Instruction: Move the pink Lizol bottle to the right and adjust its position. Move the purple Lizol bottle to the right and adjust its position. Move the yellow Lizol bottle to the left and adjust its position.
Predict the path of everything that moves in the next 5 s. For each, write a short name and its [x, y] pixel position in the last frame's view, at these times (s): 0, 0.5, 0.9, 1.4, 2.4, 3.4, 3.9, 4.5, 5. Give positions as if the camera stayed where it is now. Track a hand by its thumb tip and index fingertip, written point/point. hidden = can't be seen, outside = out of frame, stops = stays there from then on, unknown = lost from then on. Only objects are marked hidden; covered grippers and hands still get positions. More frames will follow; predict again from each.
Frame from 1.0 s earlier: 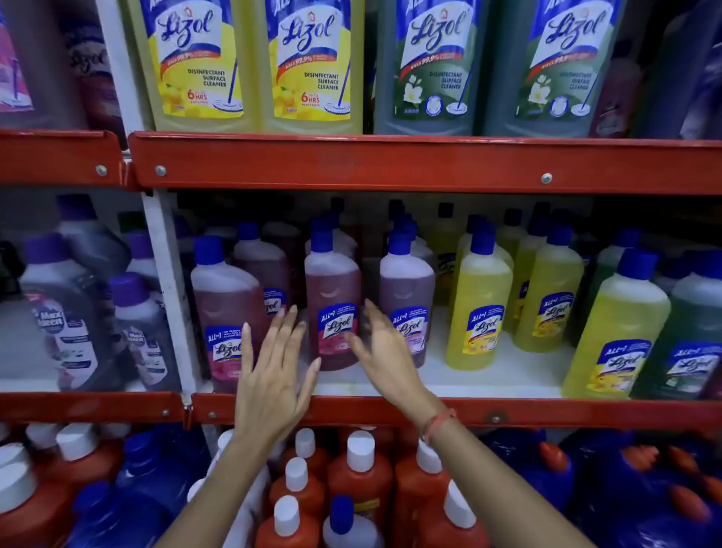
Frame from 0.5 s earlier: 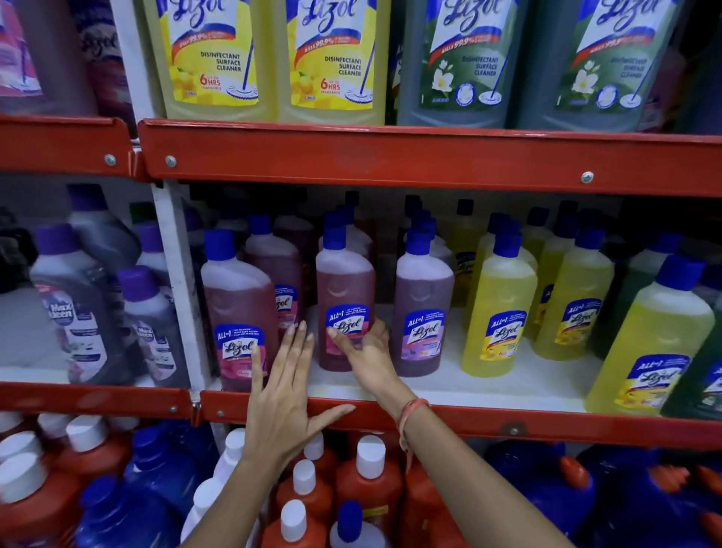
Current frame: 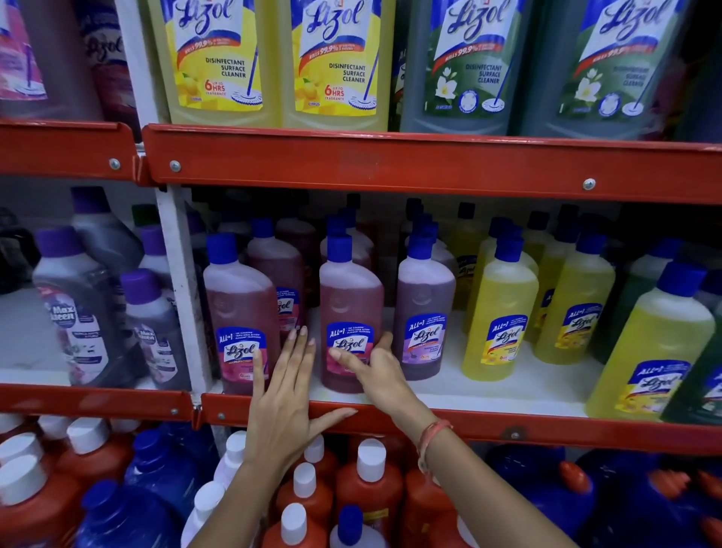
pink Lizol bottle: [351, 319] [358, 329] [357, 329] [357, 329] [357, 329] [357, 329] [357, 329] [343, 331] [346, 333]
purple Lizol bottle: [424, 311] [424, 311] [424, 311] [423, 314] [437, 335] stops
yellow Lizol bottle: [501, 313] [501, 313] [501, 313] [501, 313] [501, 313] [523, 340] [530, 343] stops
left hand: [352, 399]/[308, 347] [350, 400]/[307, 362] [344, 401]/[308, 367] [344, 402]/[309, 365] [341, 402]/[314, 367] [339, 405]/[313, 371] [322, 374]/[309, 346] [296, 363]/[313, 335] [295, 367]/[316, 341]
right hand: [330, 350]/[366, 336] [341, 368]/[373, 347] [423, 348]/[451, 319] [416, 347]/[431, 326] [501, 337]/[537, 308] [519, 368]/[525, 340] [435, 395]/[417, 360] [362, 355]/[369, 338] [381, 363]/[368, 347]

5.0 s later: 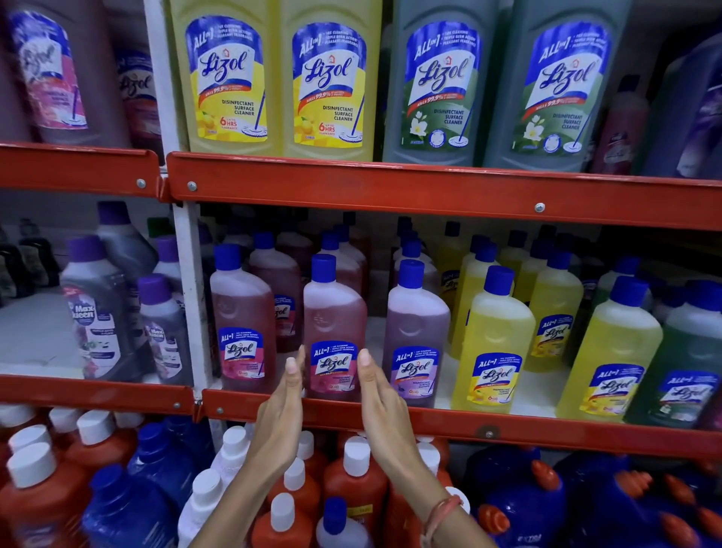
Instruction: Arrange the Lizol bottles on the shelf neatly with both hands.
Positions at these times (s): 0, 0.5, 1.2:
left hand: [287, 359]/[307, 340] [401, 384]/[384, 347] [382, 368]/[398, 350]
right hand: [361, 357]/[354, 347] [430, 369]/[439, 345] [458, 372]/[448, 347]

